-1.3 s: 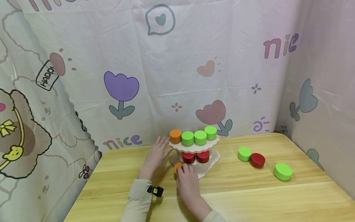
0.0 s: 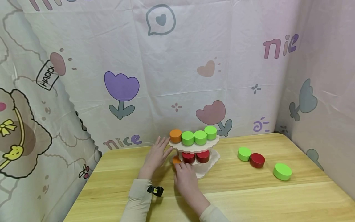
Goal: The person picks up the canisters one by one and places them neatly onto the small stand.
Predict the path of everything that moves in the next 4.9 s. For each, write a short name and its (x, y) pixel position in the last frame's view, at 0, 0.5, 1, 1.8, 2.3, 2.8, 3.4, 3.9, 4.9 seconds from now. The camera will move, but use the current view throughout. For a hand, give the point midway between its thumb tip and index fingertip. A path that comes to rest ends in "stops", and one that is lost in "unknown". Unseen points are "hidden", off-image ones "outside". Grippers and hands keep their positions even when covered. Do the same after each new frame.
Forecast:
right hand: (172, 171) (171, 173) (173, 174) (189, 178) (206, 174) (235, 169) (267, 159) (277, 160) (275, 170)

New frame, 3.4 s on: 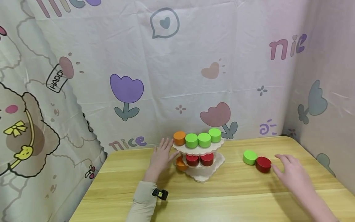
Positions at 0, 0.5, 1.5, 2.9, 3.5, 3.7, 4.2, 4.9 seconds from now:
green round canister: (290, 176) (290, 176) (287, 176) (233, 180) (212, 180) (205, 180) (197, 177) (198, 178)
right hand: (273, 163) (284, 164) (283, 174) (228, 181) (204, 182) (198, 182) (191, 178) (193, 179)

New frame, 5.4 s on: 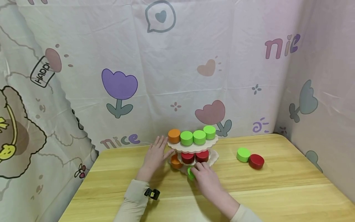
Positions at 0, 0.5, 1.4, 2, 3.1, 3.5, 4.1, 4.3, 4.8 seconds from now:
right hand: (190, 177) (190, 178) (188, 182) (185, 184) (207, 172) (223, 169) (243, 162) (248, 160) (255, 161)

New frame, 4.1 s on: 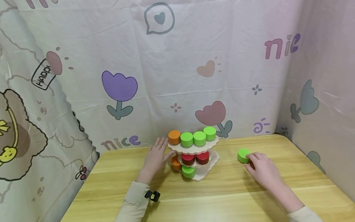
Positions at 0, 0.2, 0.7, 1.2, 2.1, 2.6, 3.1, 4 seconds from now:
red round canister: (255, 163) (255, 163) (257, 162) (257, 163) (250, 162) (238, 168) (227, 173) (210, 171)
right hand: (244, 163) (249, 161) (256, 162) (257, 164) (248, 165) (236, 170) (226, 176) (208, 173)

